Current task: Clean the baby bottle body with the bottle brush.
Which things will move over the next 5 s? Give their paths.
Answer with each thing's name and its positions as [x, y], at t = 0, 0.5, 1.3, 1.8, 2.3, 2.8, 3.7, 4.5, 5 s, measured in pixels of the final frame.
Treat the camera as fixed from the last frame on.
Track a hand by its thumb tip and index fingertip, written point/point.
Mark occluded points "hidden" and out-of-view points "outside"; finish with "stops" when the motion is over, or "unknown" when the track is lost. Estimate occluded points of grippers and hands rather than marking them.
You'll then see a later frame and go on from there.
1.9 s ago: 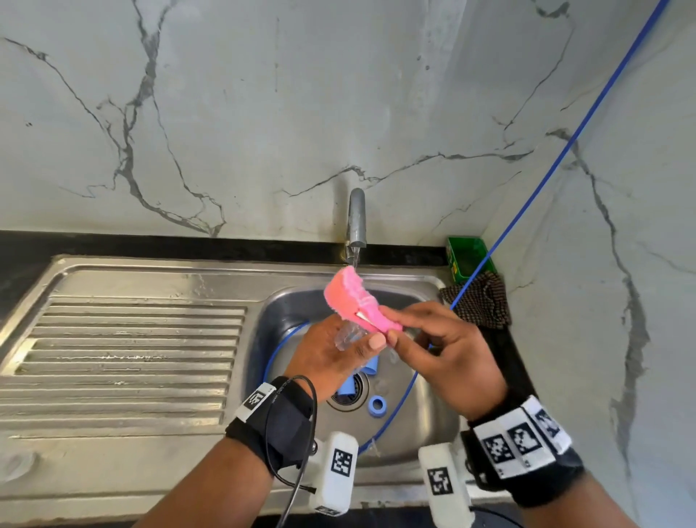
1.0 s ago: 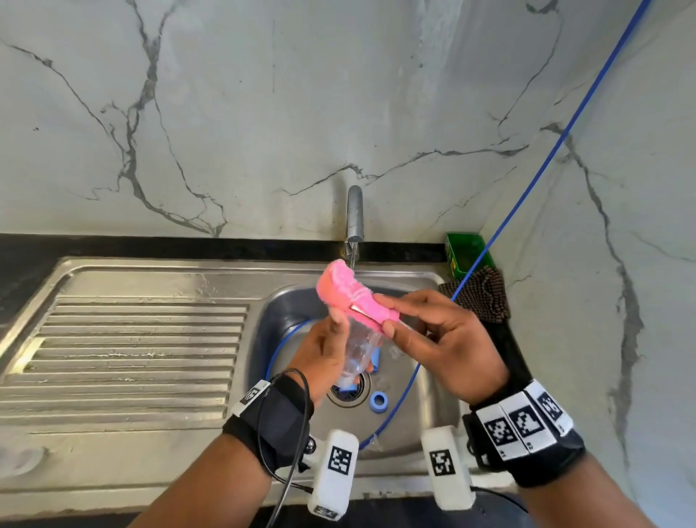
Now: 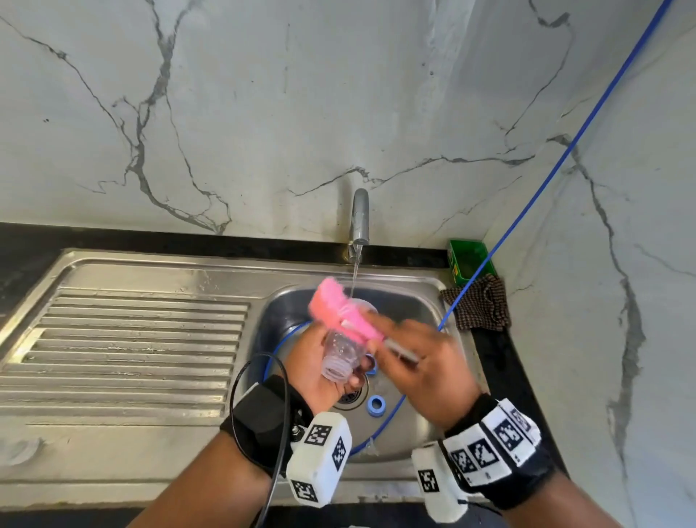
clear plastic baby bottle: [346, 344] [353, 343] [336, 338] [373, 334] [378, 327] [345, 345] [336, 340] [331, 335] [329, 342]
pink sponge bottle brush with white handle: [346, 314] [372, 293] [349, 306] [370, 323] [365, 346] [344, 324] [312, 348] stops
left hand: [336, 316]/[364, 324] [335, 317]/[368, 331] [328, 310]/[360, 324] [362, 308]/[395, 320] [366, 319]/[387, 321] [334, 314]/[364, 319] [315, 320]/[344, 326] [319, 311]/[344, 320] [314, 323]/[339, 326]
right hand: [372, 343]/[366, 308] [393, 319]/[391, 289] [375, 333]/[372, 300] [405, 341]/[398, 317] [402, 362]/[390, 336] [377, 353]/[370, 319] [354, 366]/[341, 333] [356, 366]/[342, 334] [348, 370]/[340, 333]

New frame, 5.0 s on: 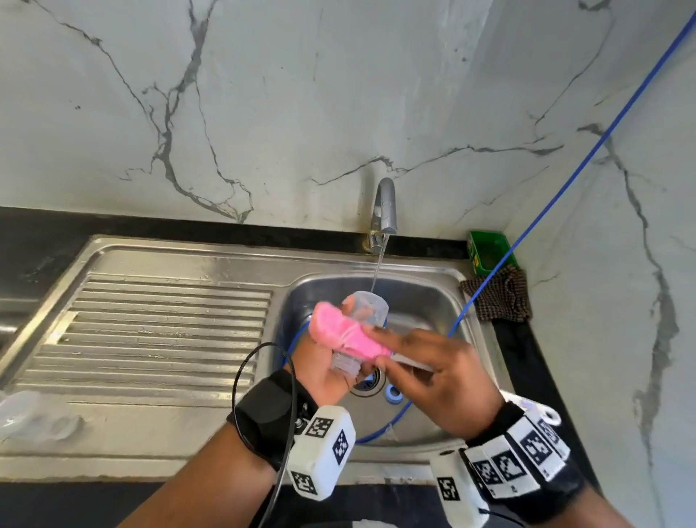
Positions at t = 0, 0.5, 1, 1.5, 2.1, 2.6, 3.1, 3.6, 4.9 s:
clear plastic baby bottle: [360, 329] [373, 337] [378, 347] [383, 337] [349, 338] [379, 332] [387, 339] [377, 328] [361, 349]
pink sponge bottle brush with white handle: [348, 335] [371, 322] [392, 309] [409, 288] [365, 294] [408, 287] [400, 296] [411, 265] [379, 333]
left hand: [345, 310]/[370, 313] [366, 300]/[390, 309] [369, 320]/[397, 329] [368, 312]/[398, 324] [337, 303]/[351, 317] [365, 308]/[396, 320] [386, 316]/[414, 316] [386, 310]/[386, 301] [382, 367]/[386, 335]
right hand: [385, 355]/[377, 319] [403, 351]/[396, 317] [418, 342]/[413, 308] [426, 325]/[427, 291] [387, 333]/[380, 300] [430, 318]/[426, 282] [425, 325]/[418, 294] [434, 300]/[432, 263] [412, 361]/[401, 326]

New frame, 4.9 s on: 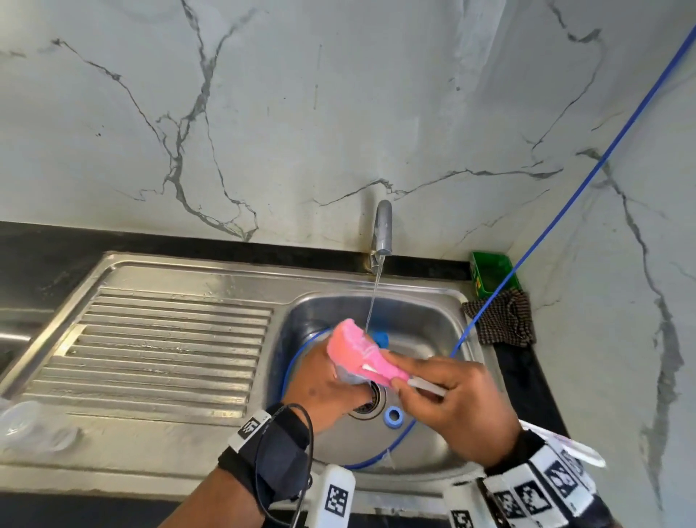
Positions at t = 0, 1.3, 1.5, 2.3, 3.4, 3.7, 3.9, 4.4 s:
clear plastic baby bottle: [350, 371] [356, 353] [361, 359] [373, 343] [381, 346] [364, 369] [355, 361] [340, 354]
pink sponge bottle brush with white handle: [364, 356] [368, 329] [376, 341] [403, 321] [414, 328] [394, 354] [399, 332] [381, 358]
left hand: [371, 390]/[376, 357] [356, 328]/[368, 328] [369, 331]/[379, 336] [371, 308]/[375, 319] [380, 331]/[371, 325] [349, 329]/[357, 375] [332, 324]/[345, 367] [311, 318]/[330, 357]
right hand: [398, 386]/[386, 350] [367, 366]/[371, 303] [384, 367]/[378, 323] [408, 329]/[401, 311] [416, 337]/[401, 322] [406, 353]/[383, 338] [405, 341]/[392, 310] [391, 359]/[371, 344]

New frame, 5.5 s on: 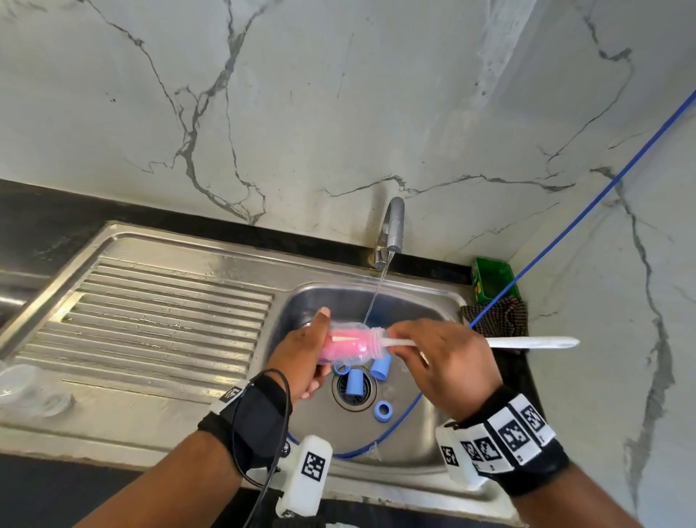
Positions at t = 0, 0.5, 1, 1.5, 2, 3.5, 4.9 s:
clear plastic baby bottle: [348, 344] [354, 327] [372, 311] [353, 328] [368, 315] [360, 340] [374, 332]
pink sponge bottle brush with white handle: [359, 343] [363, 326] [378, 310] [362, 329] [375, 313] [373, 340] [377, 328]
left hand: [322, 308]/[334, 351] [338, 293]/[354, 325] [371, 328]/[360, 293] [348, 280]/[352, 298] [369, 333]/[359, 299] [352, 302]/[357, 327] [358, 299]/[361, 324]
right hand: [394, 340]/[395, 332] [429, 332]/[439, 331] [438, 327]/[448, 342] [431, 344]/[439, 355] [435, 334]/[444, 351] [433, 337]/[433, 336] [427, 344]/[424, 349]

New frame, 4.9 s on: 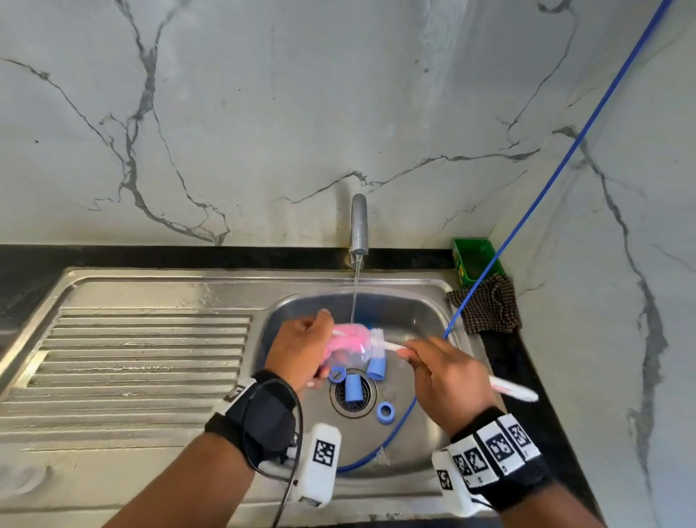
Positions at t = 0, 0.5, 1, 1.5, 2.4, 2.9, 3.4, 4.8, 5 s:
clear plastic baby bottle: [350, 345] [345, 355] [322, 358] [353, 370] [351, 367] [328, 319] [351, 299] [354, 275] [353, 279]
pink sponge bottle brush with white handle: [353, 340] [349, 359] [364, 348] [359, 371] [355, 366] [423, 300] [432, 290] [457, 297] [455, 297]
left hand: [328, 313]/[336, 339] [379, 368]/[378, 326] [329, 372]/[334, 329] [382, 399]/[365, 355] [373, 385]/[363, 361] [346, 334]/[336, 310] [369, 314]/[357, 288] [371, 294]/[356, 268] [369, 296]/[354, 272]
right hand: [407, 348]/[406, 353] [380, 359]/[387, 370] [421, 342]/[424, 342] [398, 357]/[403, 355] [381, 372]/[359, 341] [452, 316]/[449, 306] [453, 313]/[452, 301] [483, 333]/[475, 320] [483, 333]/[474, 317]

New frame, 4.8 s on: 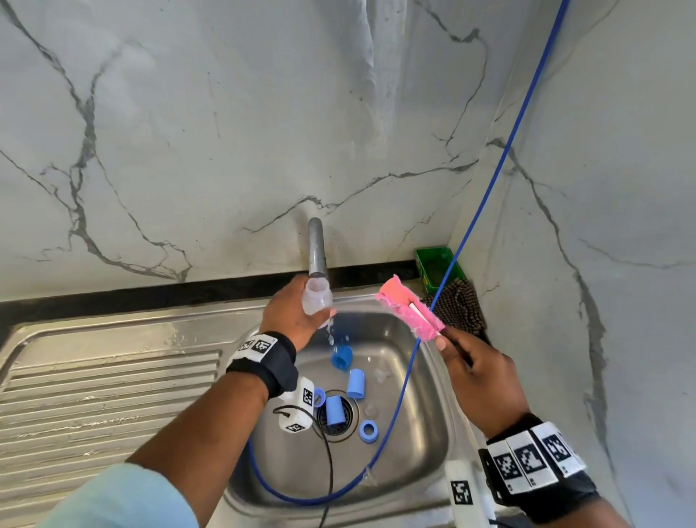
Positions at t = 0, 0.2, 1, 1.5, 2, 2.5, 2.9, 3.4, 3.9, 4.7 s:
clear plastic baby bottle: [316, 297] [317, 301] [321, 320] [310, 329] [329, 321] [323, 320] [306, 339] [308, 367] [321, 353] [325, 320]
pink sponge bottle brush with white handle: [413, 308] [412, 309] [406, 312] [410, 319] [434, 331] [424, 319] [413, 323] [415, 329] [405, 324] [390, 313]
left hand: [335, 314]/[318, 291] [333, 317]/[317, 294] [337, 326]/[320, 302] [310, 307]/[299, 294] [322, 310]/[342, 326] [327, 314]/[310, 278] [319, 348]/[313, 300] [321, 362]/[320, 318] [330, 357]/[333, 319] [330, 336]/[335, 303]
right hand: [441, 341]/[433, 328] [441, 340]/[432, 326] [433, 338]/[425, 326] [439, 350]/[429, 336] [462, 368]/[452, 352] [452, 351]/[442, 339] [442, 355]/[433, 341] [445, 361]/[435, 352] [432, 351]/[423, 343] [413, 333]/[408, 328]

